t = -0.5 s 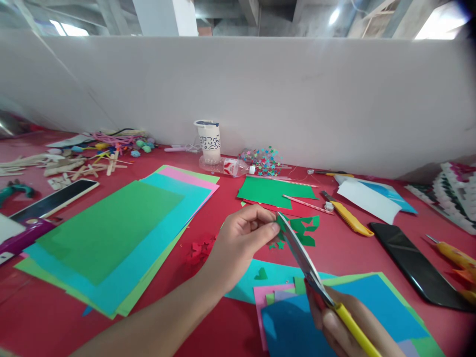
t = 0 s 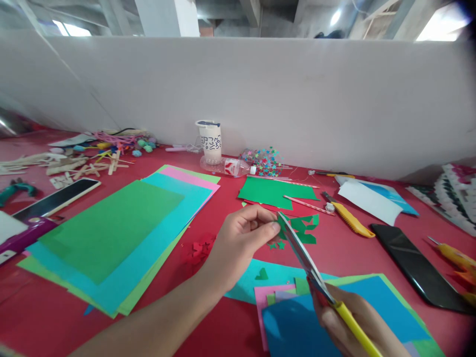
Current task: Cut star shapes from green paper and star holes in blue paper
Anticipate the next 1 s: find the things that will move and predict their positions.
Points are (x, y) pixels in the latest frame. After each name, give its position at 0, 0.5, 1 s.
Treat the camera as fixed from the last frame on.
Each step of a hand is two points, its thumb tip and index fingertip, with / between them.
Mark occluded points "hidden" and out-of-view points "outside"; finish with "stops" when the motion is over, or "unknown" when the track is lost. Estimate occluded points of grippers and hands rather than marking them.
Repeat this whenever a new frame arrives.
yellow-handled scissors: hidden (344, 277) (361, 267)
green paper scrap with cutouts: (299, 228) (294, 228) (308, 266)
left hand: (282, 224)/(279, 230) (282, 223)/(279, 229) (289, 244)/(287, 249)

